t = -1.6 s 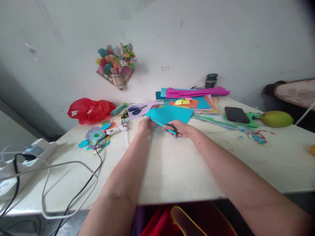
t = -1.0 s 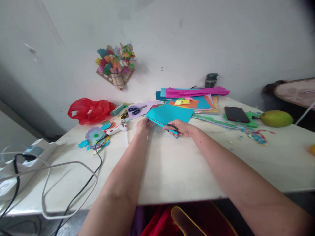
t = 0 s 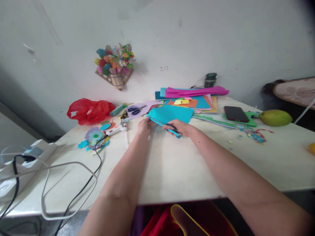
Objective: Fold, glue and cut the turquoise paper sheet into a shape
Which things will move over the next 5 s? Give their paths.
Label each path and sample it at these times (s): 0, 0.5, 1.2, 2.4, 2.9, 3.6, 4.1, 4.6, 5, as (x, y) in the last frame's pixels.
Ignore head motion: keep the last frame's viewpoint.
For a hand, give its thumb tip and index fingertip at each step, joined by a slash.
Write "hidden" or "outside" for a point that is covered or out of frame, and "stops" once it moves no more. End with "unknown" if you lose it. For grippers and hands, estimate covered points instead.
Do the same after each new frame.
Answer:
turquoise paper sheet: (171, 115) (171, 115) (173, 114) (176, 113) (177, 114) (179, 113) (180, 113) (181, 114) (182, 115)
left hand: (149, 117)/(149, 116) (149, 117)/(149, 116) (150, 117)/(150, 116) (152, 117)/(151, 116) (153, 116)/(153, 116) (156, 116)/(154, 119) stops

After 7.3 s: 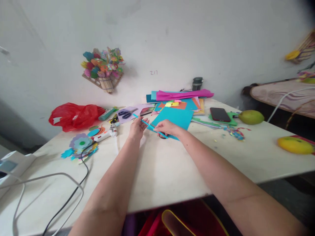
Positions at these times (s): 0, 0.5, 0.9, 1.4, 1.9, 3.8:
turquoise paper sheet: (173, 119) (173, 119) (173, 119) (173, 119) (173, 118) (152, 125)
black-handled scissors: (160, 134) (160, 134) (160, 134) (160, 134) (160, 133) (184, 127)
thin turquoise paper strip: (149, 126) (165, 106) (197, 111) (197, 115) (197, 117) hidden
left hand: (140, 117)/(142, 118) (147, 115)/(150, 117) (154, 125)/(152, 124) (153, 126)/(149, 125) (152, 126)/(146, 126) (134, 126)/(133, 124)
right hand: (154, 130)/(156, 133) (166, 116)/(166, 118) (187, 114)/(186, 113) (190, 116)/(189, 116) (157, 130)/(162, 127) (182, 120)/(181, 119)

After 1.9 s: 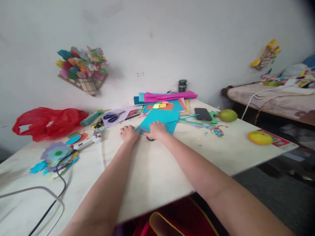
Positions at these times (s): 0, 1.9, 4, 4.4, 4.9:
turquoise paper sheet: (159, 120) (138, 128) (137, 128) (136, 125) (134, 125)
black-handled scissors: (148, 135) (164, 130) stops
left hand: (140, 129)/(135, 129) (121, 130)/(120, 127) (121, 132)/(119, 130) (116, 125)/(120, 126) (112, 122)/(119, 129)
right hand: (145, 132)/(151, 129) (170, 121)/(169, 120) (141, 139)/(144, 131) (144, 130)/(149, 133) (151, 132)/(152, 131)

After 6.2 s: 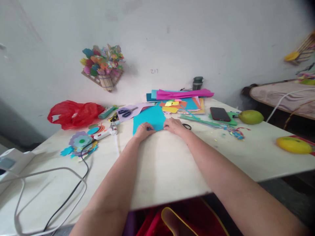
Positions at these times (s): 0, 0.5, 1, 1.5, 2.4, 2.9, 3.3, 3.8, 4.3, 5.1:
left hand: (155, 131)/(153, 131) (155, 130)/(153, 131) (154, 130)/(152, 132) (154, 130)/(152, 129) (154, 129)/(153, 127) (154, 129)/(152, 128) (154, 130)/(153, 128) (155, 129)/(158, 125) (154, 129)/(158, 126) (161, 128)/(156, 123)
right hand: (165, 128)/(164, 128) (159, 129)/(160, 130) (158, 129)/(159, 129) (158, 128)/(160, 129) (159, 129)/(162, 130) (163, 128)/(167, 129) (166, 128)/(169, 128) (168, 126)/(171, 129) (169, 127)/(170, 127) unknown

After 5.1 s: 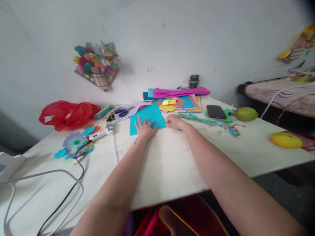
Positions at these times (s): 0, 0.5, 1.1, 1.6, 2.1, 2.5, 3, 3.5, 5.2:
left hand: (158, 127)/(153, 122) (158, 127)/(152, 121) (151, 128)/(146, 123) (147, 129)/(144, 125) (138, 135)/(136, 133) (139, 135)/(138, 132) (140, 133)/(138, 134) (140, 133)/(138, 135) (135, 137)/(132, 135)

